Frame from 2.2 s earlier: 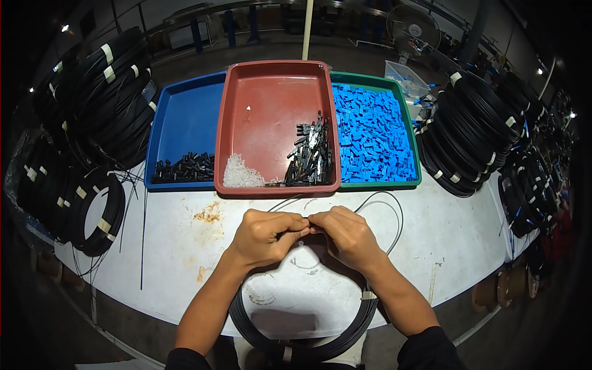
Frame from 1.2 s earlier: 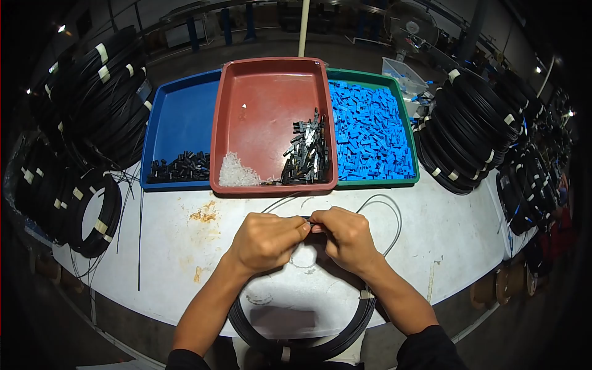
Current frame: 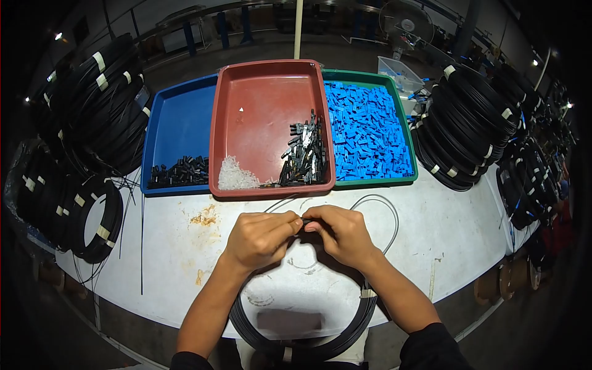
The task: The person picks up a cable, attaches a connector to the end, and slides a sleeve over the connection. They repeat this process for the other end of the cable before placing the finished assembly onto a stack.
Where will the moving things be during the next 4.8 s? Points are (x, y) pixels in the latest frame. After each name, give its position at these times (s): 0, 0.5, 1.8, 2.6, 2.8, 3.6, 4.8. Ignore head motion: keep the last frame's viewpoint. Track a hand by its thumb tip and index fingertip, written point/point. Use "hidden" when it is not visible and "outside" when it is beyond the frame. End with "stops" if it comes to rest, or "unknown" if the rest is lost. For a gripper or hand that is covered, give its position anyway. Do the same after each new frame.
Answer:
coiled black cable: (303, 296) (304, 295) (298, 296) (304, 296) (302, 294) (301, 293) (290, 295)
blue-tipped connector: hidden hidden hidden hidden hidden (294, 218) (273, 240)
left hand: (295, 229)/(295, 228) (293, 232)/(298, 226) (302, 232)/(303, 225) (300, 233)/(306, 225) (294, 231)/(302, 214) (278, 205)/(263, 165) (231, 184)/(229, 178)
right hand: (312, 223)/(307, 214) (314, 225)/(308, 216) (316, 222)/(311, 220) (317, 222)/(309, 215) (310, 224)/(308, 218) (318, 217)/(315, 207) (279, 228)/(272, 208)

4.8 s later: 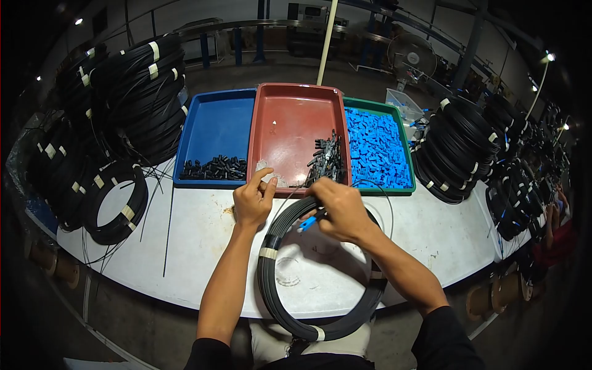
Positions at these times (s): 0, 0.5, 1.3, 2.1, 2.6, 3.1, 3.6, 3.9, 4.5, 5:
coiled black cable: (321, 268) (350, 265) (338, 264) (331, 269) (330, 268) (324, 269) (311, 266) (293, 256) (282, 246) (279, 242)
blue-tipped connector: (310, 222) (420, 239) (408, 237) (394, 229) stops
left hand: (274, 178)/(271, 174) (327, 221)/(323, 182) (312, 224)/(330, 201) (298, 202)/(298, 192) (313, 213)/(311, 199) (299, 231)/(302, 215) (284, 234)/(284, 221) (269, 239)/(263, 224) (198, 169)/(198, 166) (198, 157)/(199, 152)
right hand: (315, 212)/(313, 195) (355, 207)/(367, 176) (382, 231)/(381, 209) (431, 184)/(431, 178) (387, 164)/(387, 165) (319, 171)/(322, 169) (263, 159)/(266, 157) (241, 180)/(243, 178) (242, 187)/(241, 183) (245, 191)/(239, 183)

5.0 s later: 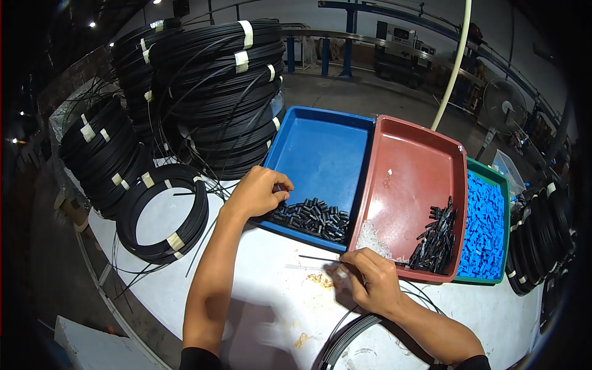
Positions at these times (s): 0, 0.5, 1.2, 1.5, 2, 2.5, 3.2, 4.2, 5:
coiled black cable: (375, 348) (376, 349) (377, 347) (382, 352) (388, 368) (390, 364) outside (380, 356) (383, 365)
left hand: (287, 196)/(289, 189) (306, 201)/(307, 192) (307, 206)/(307, 196) (309, 202)/(310, 194) (402, 272)/(405, 260) (416, 293)/(417, 285) (318, 222)/(321, 217) (313, 203)/(317, 195) (320, 205)/(321, 200)
right hand: (348, 270)/(344, 260) (345, 271)/(346, 267) (342, 275)/(342, 272) (351, 270)/(350, 265) (431, 279)/(429, 275) (437, 297)/(436, 296) (389, 272)/(390, 270) (339, 297)/(337, 292) (342, 301)/(342, 297)

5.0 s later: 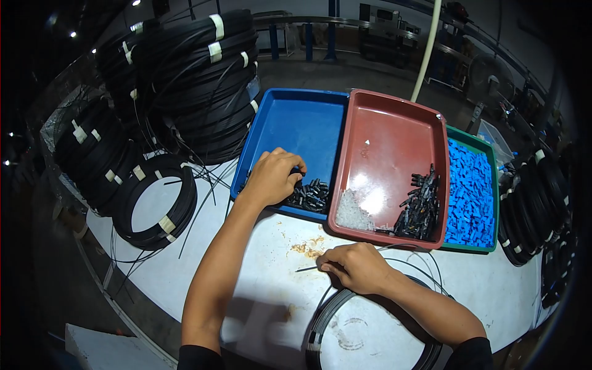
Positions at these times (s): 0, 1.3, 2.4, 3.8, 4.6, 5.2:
coiled black cable: (374, 335) (405, 342) (403, 347) (400, 347) (408, 331) (408, 331)
short black sleeve: hidden (419, 254) (430, 263) hidden hidden hidden
left hand: (299, 178)/(300, 173) (417, 259)/(421, 245) (421, 267)/(425, 258) (417, 250)/(417, 242) (415, 176)/(416, 170) (418, 184)/(415, 178)
right hand: (326, 269)/(326, 265) (439, 264)/(440, 263) (437, 267)/(440, 265) (424, 282)/(422, 276) stops

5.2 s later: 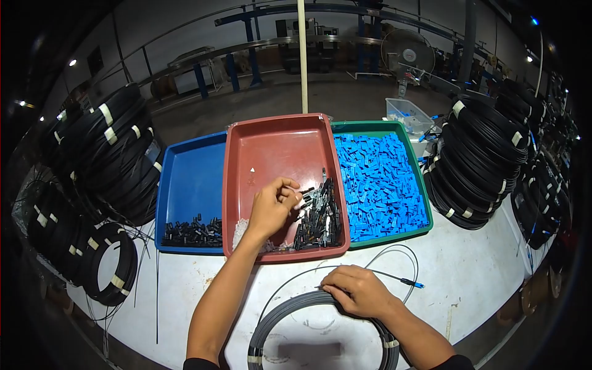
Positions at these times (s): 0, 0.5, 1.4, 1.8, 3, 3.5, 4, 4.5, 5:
coiled black cable: (324, 340) (324, 356) stops
black connector body: (303, 192) (300, 260) (306, 269) (301, 275) (306, 283) (312, 283) (311, 288) stops
left hand: (298, 196)/(297, 191) (295, 257)/(294, 238) (308, 277)/(305, 259) (307, 280)/(300, 256) (316, 287)/(312, 267) (315, 288)/(314, 279) (315, 292)/(312, 284) stops

